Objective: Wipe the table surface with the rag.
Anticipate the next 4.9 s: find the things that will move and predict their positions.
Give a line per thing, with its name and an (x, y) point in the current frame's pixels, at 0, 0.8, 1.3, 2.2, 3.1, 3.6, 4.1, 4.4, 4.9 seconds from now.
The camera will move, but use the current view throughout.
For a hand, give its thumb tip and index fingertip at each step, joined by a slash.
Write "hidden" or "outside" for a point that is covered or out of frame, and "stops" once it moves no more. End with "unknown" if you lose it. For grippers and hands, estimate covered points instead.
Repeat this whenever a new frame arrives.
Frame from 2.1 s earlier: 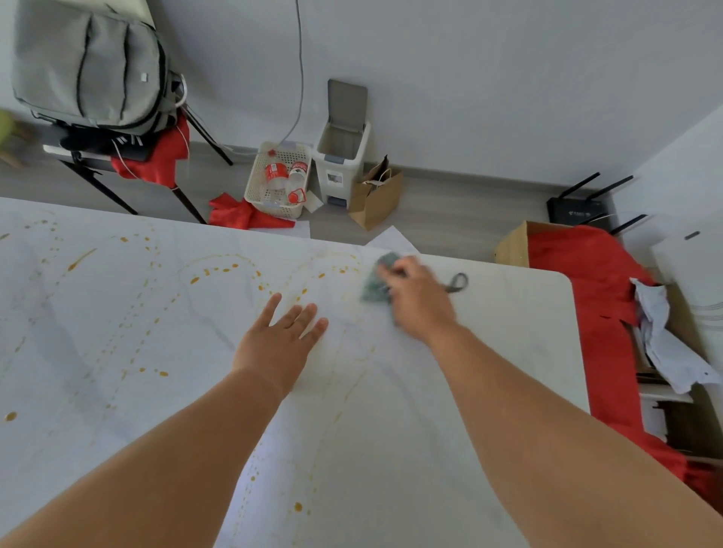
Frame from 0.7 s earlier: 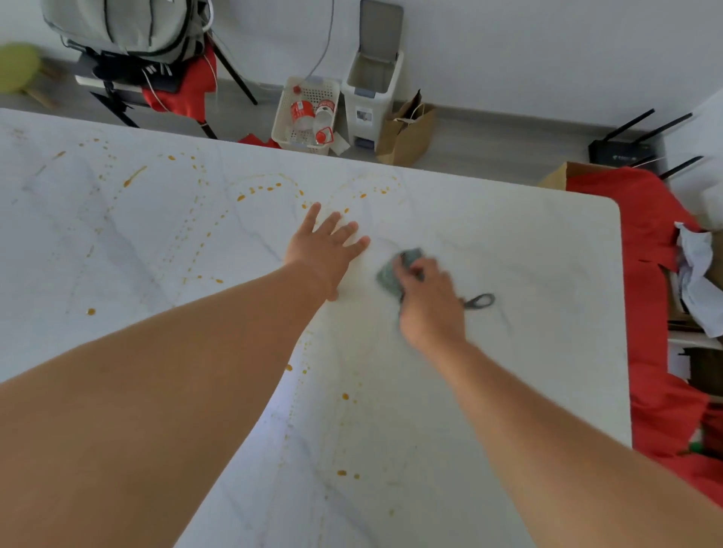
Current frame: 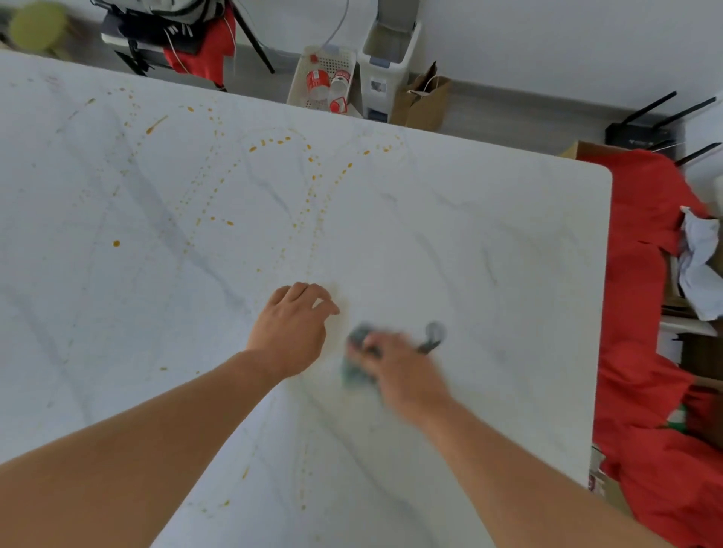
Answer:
gray-green rag with loop: (361, 356) (334, 475) (335, 424) (298, 425) (266, 400) (258, 404) (331, 290) (274, 336) (339, 231)
left hand: (315, 325)/(333, 310) (245, 506)/(243, 531) outside (144, 547)/(109, 502) (156, 462)/(148, 488) (183, 361)/(196, 319) (213, 332)/(213, 301) (202, 335)/(210, 294) (196, 339)/(205, 310)
right hand: (374, 362)/(354, 346) (348, 485)/(324, 462) (336, 439)/(331, 405) (297, 446)/(299, 407) (260, 417)/(264, 381) (271, 411)/(243, 380) (339, 310)/(330, 277) (286, 337)/(261, 317) (348, 247)/(334, 215)

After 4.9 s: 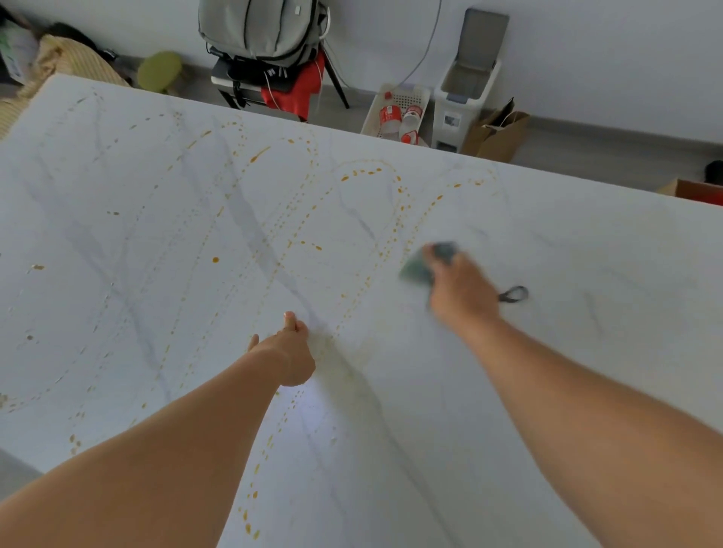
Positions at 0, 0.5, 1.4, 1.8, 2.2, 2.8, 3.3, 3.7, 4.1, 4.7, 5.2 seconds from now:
gray-green rag with loop: (427, 263) (437, 259) (395, 226) (404, 197) (413, 177) (433, 155) (366, 243) (344, 286) (332, 336) (340, 400) (363, 404)
left hand: (282, 359)/(288, 331) (299, 298)/(305, 308) (328, 224)/(365, 194) (326, 220)/(365, 196) (328, 219)/(365, 195) (332, 220)/(366, 194) (288, 236)/(303, 238) (283, 305)/(297, 285) (271, 336)/(299, 291) (274, 338)/(299, 300) (221, 460)/(248, 415)
right hand: (435, 280)/(423, 247) (432, 271)/(436, 246) (400, 233)/(398, 215) (421, 212)/(408, 182) (421, 193)/(424, 156) (443, 175)/(437, 138) (379, 255)/(365, 233) (355, 296)/(347, 274) (342, 355)/(322, 320) (343, 404)/(337, 372) (372, 426)/(362, 379)

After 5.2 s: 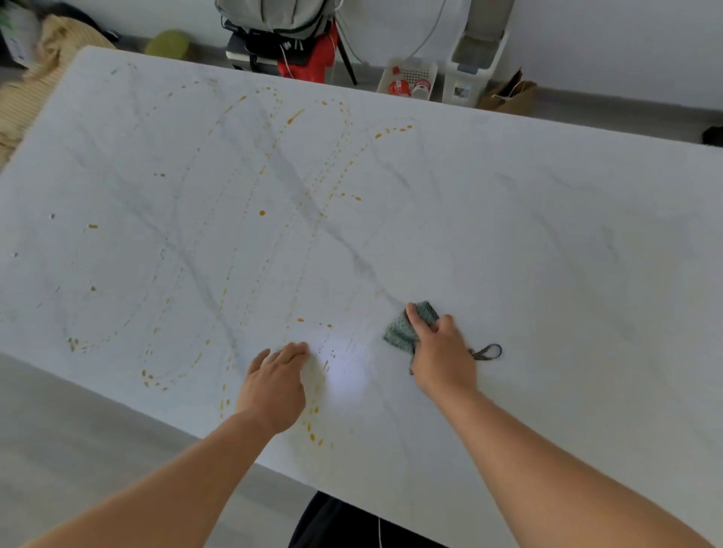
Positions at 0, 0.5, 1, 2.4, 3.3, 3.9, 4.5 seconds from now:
gray-green rag with loop: (409, 329) (367, 379) (313, 435) (327, 386) (271, 375) (276, 372) (395, 282)
left hand: (290, 377)/(307, 343) (281, 391)/(306, 347) (271, 375)/(300, 353) (182, 417)/(197, 365) (178, 413)/(197, 368) (197, 383)/(208, 377) (266, 304)/(282, 305)
right hand: (418, 347)/(408, 308) (382, 395)/(361, 362) (325, 445)/(296, 414) (320, 406)/(333, 366) (266, 386)/(281, 354) (281, 372)/(277, 339) (381, 302)/(404, 267)

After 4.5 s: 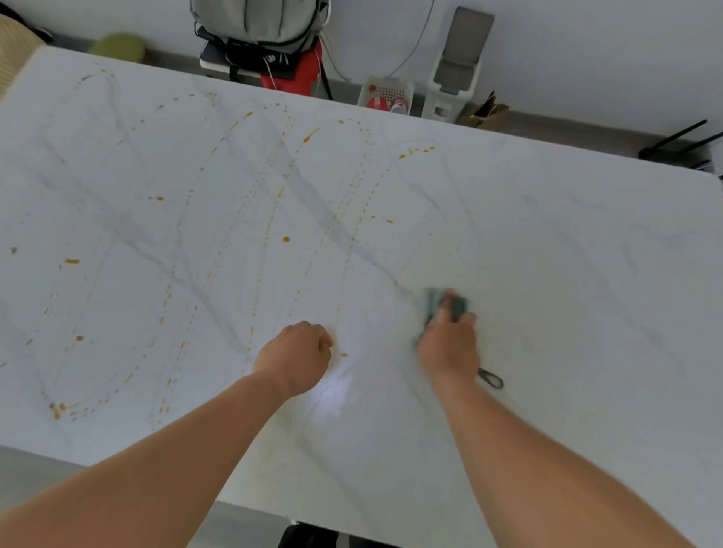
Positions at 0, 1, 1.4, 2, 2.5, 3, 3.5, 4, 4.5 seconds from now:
gray-green rag with loop: (444, 306) (434, 236) (416, 215) (409, 193) (420, 156) (404, 132) (417, 136) (390, 185) (369, 247)
left hand: (318, 341)/(330, 341) (353, 280)/(374, 256) (339, 281)/(373, 256) (390, 198)/(386, 211) (385, 136)/(397, 116) (371, 109)/(390, 108) (342, 148)/(354, 144) (330, 193)/(340, 188) (294, 245)/(308, 243)
right hand: (431, 328)/(451, 290) (438, 252)/(437, 213) (425, 226)/(418, 193) (410, 204)/(406, 176) (431, 159)/(423, 133) (400, 151)/(405, 118) (421, 152)/(421, 119) (401, 197)/(390, 166) (382, 255)/(369, 220)

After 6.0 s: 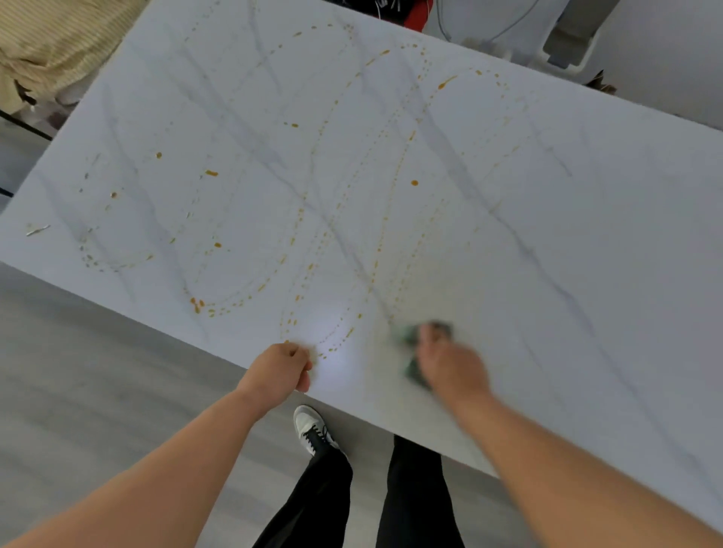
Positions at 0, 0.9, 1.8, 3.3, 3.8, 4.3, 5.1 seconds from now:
gray-green rag with loop: (423, 348) (340, 343) (389, 266) (427, 161) (500, 107) (492, 57) (379, 155)
left hand: (299, 353)/(306, 373) (268, 348)/(254, 342) (348, 221)/(356, 220) (369, 188)/(397, 137) (418, 100)/(413, 113) (412, 88)/(426, 100) (354, 99)/(377, 72)
right hand: (433, 344)/(438, 335) (357, 359)/(358, 337) (395, 282)/(390, 251) (448, 173)/(422, 160) (504, 126)/(499, 96) (498, 76)/(492, 50) (386, 161)/(366, 160)

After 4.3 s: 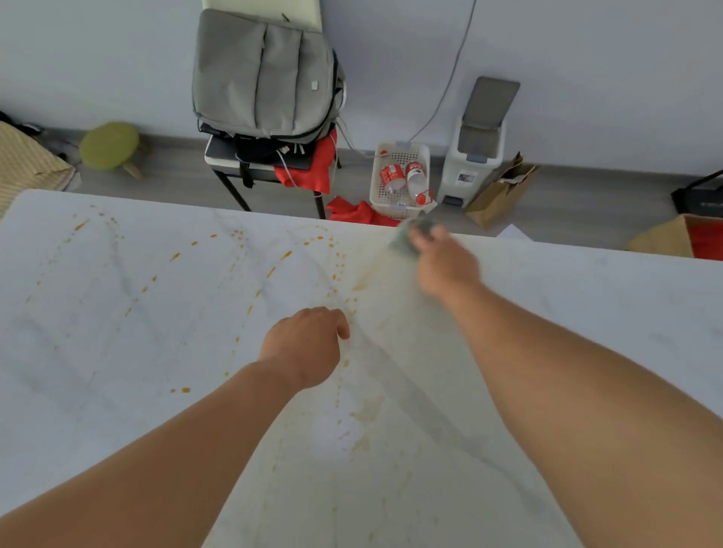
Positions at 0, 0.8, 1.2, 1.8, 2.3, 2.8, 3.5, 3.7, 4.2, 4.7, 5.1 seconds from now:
gray-green rag with loop: (412, 236) (303, 427) (311, 422) outside outside outside outside outside outside outside outside
left hand: (325, 328)/(348, 329) (257, 339)/(279, 293) (258, 335)/(282, 296) (270, 444)/(288, 423) (239, 532)/(260, 506) outside outside outside outside outside outside
right hand: (426, 257)/(410, 227) (313, 441)/(288, 437) (332, 447)/(290, 430) outside outside outside outside outside outside outside outside/(307, 541)

